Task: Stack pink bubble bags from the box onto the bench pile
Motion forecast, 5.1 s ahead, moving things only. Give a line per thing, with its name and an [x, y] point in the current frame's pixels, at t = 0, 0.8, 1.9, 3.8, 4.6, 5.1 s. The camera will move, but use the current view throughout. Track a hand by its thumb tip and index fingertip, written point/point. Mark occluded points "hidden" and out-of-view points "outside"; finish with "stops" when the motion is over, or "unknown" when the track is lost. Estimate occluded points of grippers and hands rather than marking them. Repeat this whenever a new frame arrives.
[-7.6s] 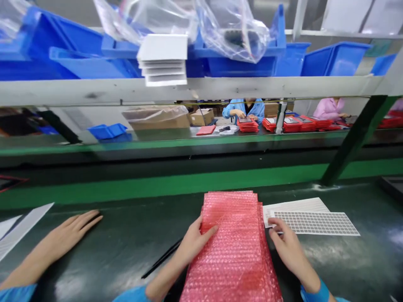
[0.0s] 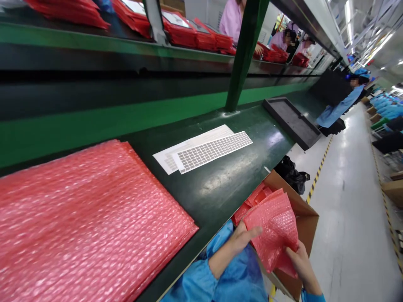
bunch of pink bubble bags: [273, 231] [246, 199] [242, 205] hidden hidden [247, 209]
left hand: [257, 220]/[261, 212] [243, 204]/[243, 204] [245, 209]/[245, 206] unknown

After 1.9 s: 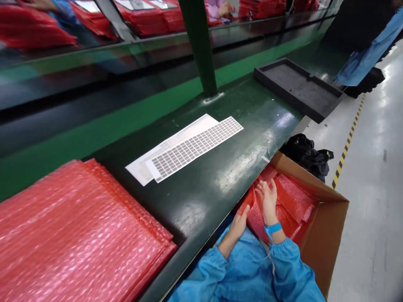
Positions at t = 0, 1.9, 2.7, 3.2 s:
right hand: [263, 184]/[268, 179] [271, 215]/[270, 210] unknown

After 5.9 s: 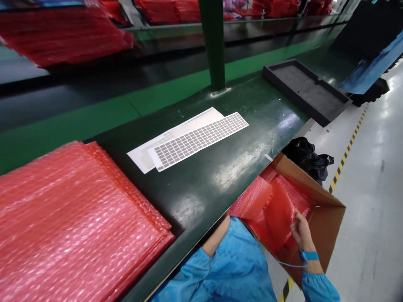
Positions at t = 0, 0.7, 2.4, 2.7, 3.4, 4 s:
pink bubble bag: hidden hidden hidden [268, 226] [273, 211] hidden
right hand: [289, 211]/[288, 210] [250, 218]/[252, 201] unknown

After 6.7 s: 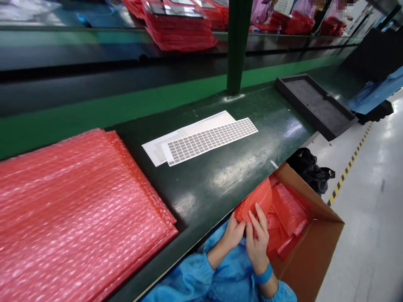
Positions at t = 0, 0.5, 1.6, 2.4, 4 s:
bunch of pink bubble bags: [255, 200] [256, 201] [248, 203] [251, 203] [268, 210]
pink bubble bag: hidden hidden [263, 230] [274, 224] hidden
left hand: [245, 218]/[248, 207] [250, 221]/[247, 207] [236, 214]/[236, 210] [243, 218]/[243, 206] [255, 233]/[259, 211]
right hand: [250, 223]/[249, 212] [248, 226]/[249, 213] [251, 228]/[252, 228] [282, 209]/[280, 203] [285, 210]/[294, 196]

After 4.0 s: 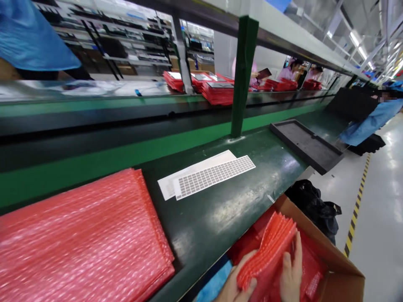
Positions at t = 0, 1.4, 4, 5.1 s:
pile of pink bubble bags: [85, 239] [85, 239] outside [101, 301]
bunch of pink bubble bags: [268, 252] outside [78, 264] [73, 261]
right hand: [285, 252]/[294, 234] [34, 174]/[98, 156] outside [165, 207]/[143, 204]

